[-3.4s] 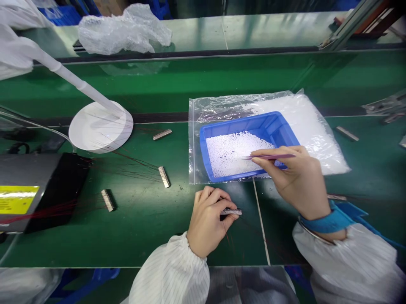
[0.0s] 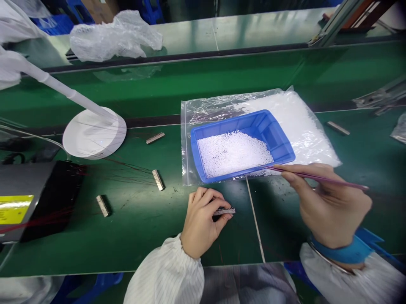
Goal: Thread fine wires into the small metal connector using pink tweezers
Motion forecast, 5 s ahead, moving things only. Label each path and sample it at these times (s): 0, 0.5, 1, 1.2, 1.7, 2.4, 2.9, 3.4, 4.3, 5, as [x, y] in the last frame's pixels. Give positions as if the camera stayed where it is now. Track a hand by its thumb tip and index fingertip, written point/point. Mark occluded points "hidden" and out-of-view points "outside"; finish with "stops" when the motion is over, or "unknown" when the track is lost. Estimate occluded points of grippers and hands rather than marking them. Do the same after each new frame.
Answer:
pink tweezers: [311, 177] [316, 181] [268, 208] [263, 213] [268, 213] [264, 216] [262, 215] [259, 216] [276, 151] [269, 152]
right hand: [281, 177]/[282, 167] [293, 181]/[293, 174] [257, 210]/[252, 205] [253, 214]/[247, 210] [256, 215]/[250, 210] [253, 216]/[246, 210] [251, 215]/[245, 211] [246, 214]/[238, 210] [260, 155]/[259, 150] [254, 158]/[254, 158]

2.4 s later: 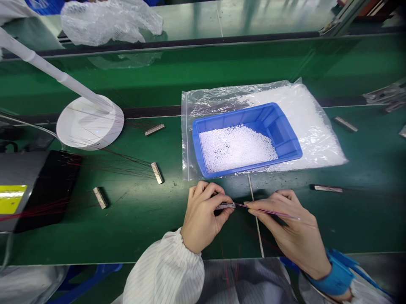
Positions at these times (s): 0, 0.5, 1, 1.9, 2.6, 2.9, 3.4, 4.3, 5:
pink tweezers: [266, 212] [264, 211] [261, 212] [282, 145] [274, 147] [272, 146] [268, 148] [301, 148] [272, 148]
right hand: [254, 212]/[248, 206] [252, 211]/[246, 207] [248, 210]/[240, 205] [265, 149]/[264, 144] [258, 153]/[258, 152] [257, 153]/[258, 154] [253, 154]/[253, 155] [275, 157]/[272, 152] [257, 154]/[256, 152]

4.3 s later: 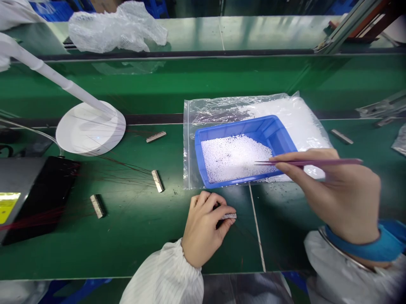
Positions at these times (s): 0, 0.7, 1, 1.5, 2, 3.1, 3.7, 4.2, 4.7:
pink tweezers: [304, 162] [274, 160] [268, 160] [274, 160] [284, 215] [271, 220] [266, 225] [288, 225] [299, 243]
left hand: [232, 215]/[238, 214] [232, 214]/[238, 214] [232, 215]/[237, 214] [232, 215]/[238, 214] [234, 215]/[238, 214] [235, 216]/[236, 214] [235, 216]/[237, 215] [235, 218]/[237, 214] [219, 226]/[220, 211]
right hand: [279, 170]/[275, 164] [259, 165]/[259, 163] [253, 165]/[253, 163] [259, 165]/[258, 162] [267, 215]/[262, 210] [258, 221]/[254, 217] [252, 223]/[245, 217] [268, 225]/[262, 216] [280, 239]/[281, 229]

